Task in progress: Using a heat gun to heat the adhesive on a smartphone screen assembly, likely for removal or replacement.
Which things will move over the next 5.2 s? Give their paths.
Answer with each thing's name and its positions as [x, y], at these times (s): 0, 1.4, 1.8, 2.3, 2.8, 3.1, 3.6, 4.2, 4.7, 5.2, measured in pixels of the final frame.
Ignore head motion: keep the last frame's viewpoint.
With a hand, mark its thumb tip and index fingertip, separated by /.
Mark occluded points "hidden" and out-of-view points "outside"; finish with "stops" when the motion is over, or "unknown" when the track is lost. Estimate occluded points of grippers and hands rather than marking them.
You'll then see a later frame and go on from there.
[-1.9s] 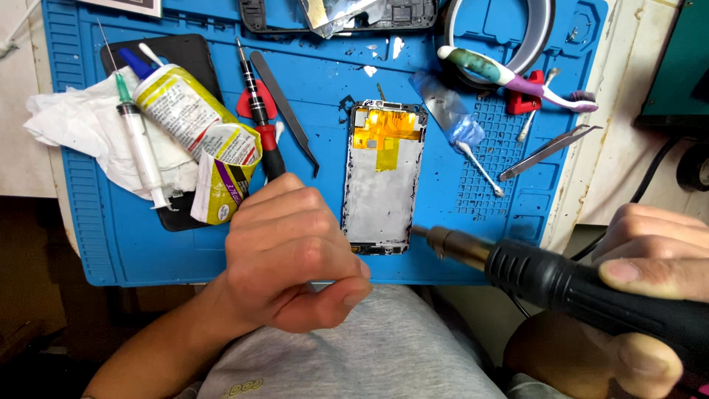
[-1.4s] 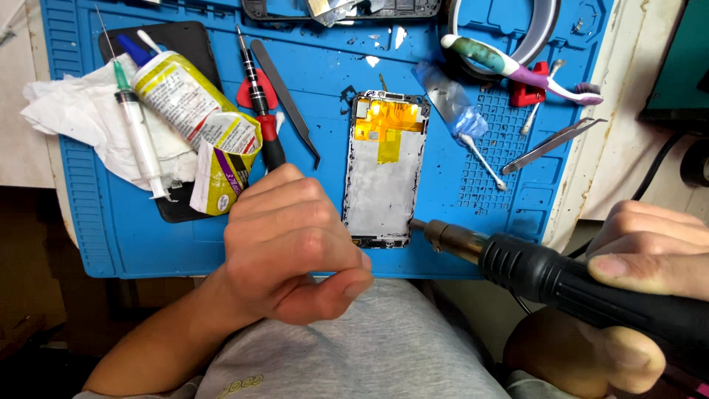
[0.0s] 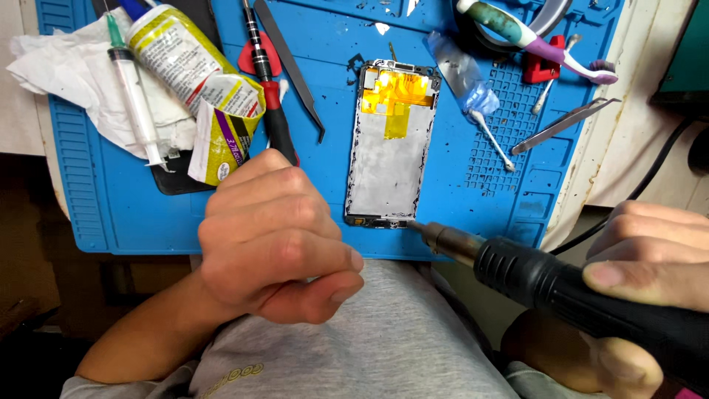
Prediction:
black hot air gun with metal nozzle: [557, 286] [538, 277] [534, 277] [532, 277] [490, 283] [489, 279] [493, 275] [494, 272] [487, 263] [512, 265]
left hand: [355, 275]/[354, 260] [329, 284]/[332, 268] [322, 291]/[325, 269] [315, 292]/[321, 270] [288, 293]/[309, 271] [285, 293]/[306, 271] [274, 290]/[299, 273] [280, 290]/[303, 271] [296, 274]/[309, 249] [307, 257]/[315, 237]
right hand: [636, 371]/[596, 278] [603, 362]/[581, 275] [596, 366]/[572, 272] [595, 359]/[571, 270] [531, 359]/[520, 273] [531, 358]/[523, 272] [539, 361]/[519, 262] [539, 355]/[526, 260] [529, 335]/[521, 245] [536, 326]/[536, 241]

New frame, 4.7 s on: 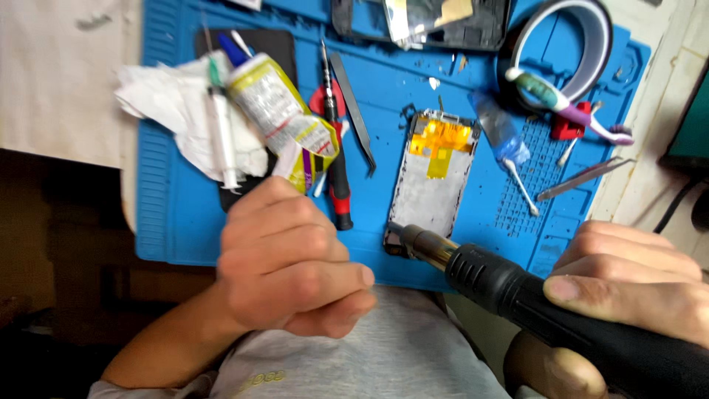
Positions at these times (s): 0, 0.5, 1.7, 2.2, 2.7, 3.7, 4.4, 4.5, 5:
black hot air gun with metal nozzle: [526, 299] [555, 303] [559, 287] [546, 285] [546, 271] [545, 268] [550, 260] stops
left hand: [366, 295]/[366, 272] [376, 280]/[371, 262] [374, 281]/[368, 262] [371, 286]/[366, 262] [370, 283]/[367, 262] [369, 283]/[368, 262] [375, 280]/[371, 259] [374, 279]/[371, 259] [370, 284]/[370, 263]
right hand: [569, 369]/[557, 285] [580, 360]/[574, 283] [596, 342]/[584, 271] [577, 330]/[572, 267] [589, 332]/[578, 258] [592, 332]/[583, 254] [607, 329]/[588, 245] [601, 326]/[586, 243] [594, 315]/[585, 248]

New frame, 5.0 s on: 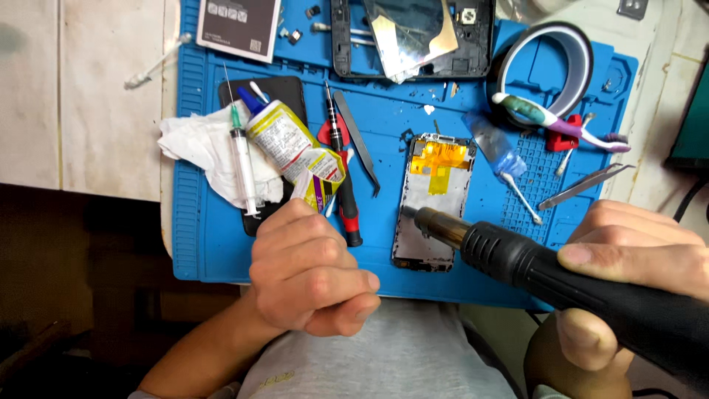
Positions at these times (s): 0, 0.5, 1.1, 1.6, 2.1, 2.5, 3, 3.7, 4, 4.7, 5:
black hot air gun with metal nozzle: [541, 268] [537, 280] [537, 270] [529, 265] [534, 248] [535, 238] [537, 222] [579, 177] [578, 173] [576, 171] [573, 169]
left hand: [370, 297]/[372, 279] [374, 303]/[372, 282] [368, 298]/[368, 284] [367, 297]/[368, 286] [364, 292]/[366, 288] [365, 301]/[365, 288] [365, 296]/[365, 289] [363, 290]/[366, 288] [361, 292]/[364, 287] [359, 287]/[363, 287] [359, 286]/[363, 287]
right hand: [582, 320]/[576, 257] [574, 335]/[572, 266] [591, 340]/[568, 261] [573, 331]/[560, 256] [575, 317]/[567, 243] [578, 306]/[572, 232] [576, 278]/[574, 218] [654, 214]/[627, 158] [648, 203]/[629, 151] [644, 202]/[624, 151] [637, 200]/[622, 146]

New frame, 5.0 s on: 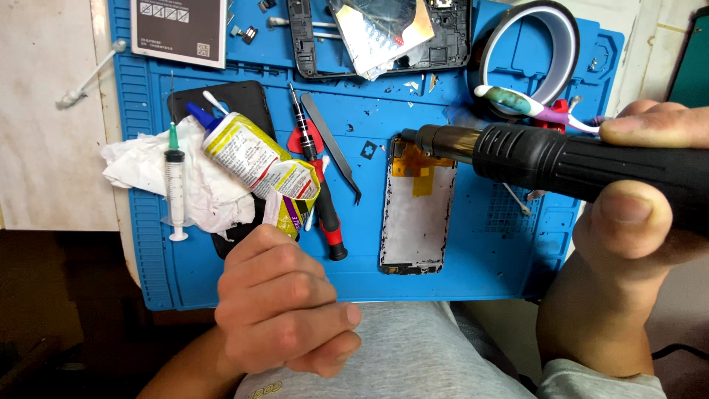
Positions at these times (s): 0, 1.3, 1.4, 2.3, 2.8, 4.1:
left hand: [346, 313]/[351, 310] [350, 323]/[352, 308] [347, 319]/[352, 308] [349, 321]/[353, 309] [348, 319]/[351, 308] [350, 329]/[350, 304]
right hand: [632, 198]/[612, 133] [629, 198]/[623, 152] [629, 199]/[619, 148] [624, 200]/[615, 149] [618, 196]/[611, 149] unknown

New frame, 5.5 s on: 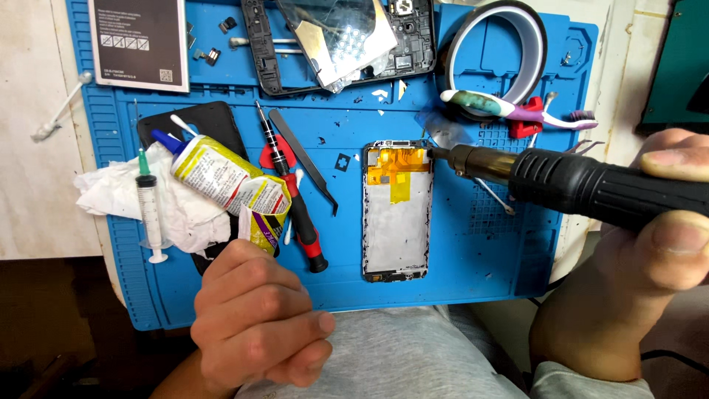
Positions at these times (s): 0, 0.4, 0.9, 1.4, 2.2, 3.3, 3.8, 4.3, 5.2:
black hot air gun with metal nozzle: [595, 188] [596, 191] [590, 225] [570, 271] [691, 298] outside outside outside outside
left hand: [320, 344]/[325, 319] [322, 343]/[325, 319] [320, 342]/[323, 316] [319, 331]/[320, 311] outside/[411, 371] [698, 229]/outside outside [651, 249]/[638, 233] [639, 311]/[611, 300]
right hand: [695, 235]/[648, 166] [692, 241]/[650, 170] [682, 275]/[636, 200] outside/[663, 199] outside outside [694, 261]/[683, 170] [655, 164]/outside [670, 202]/outside

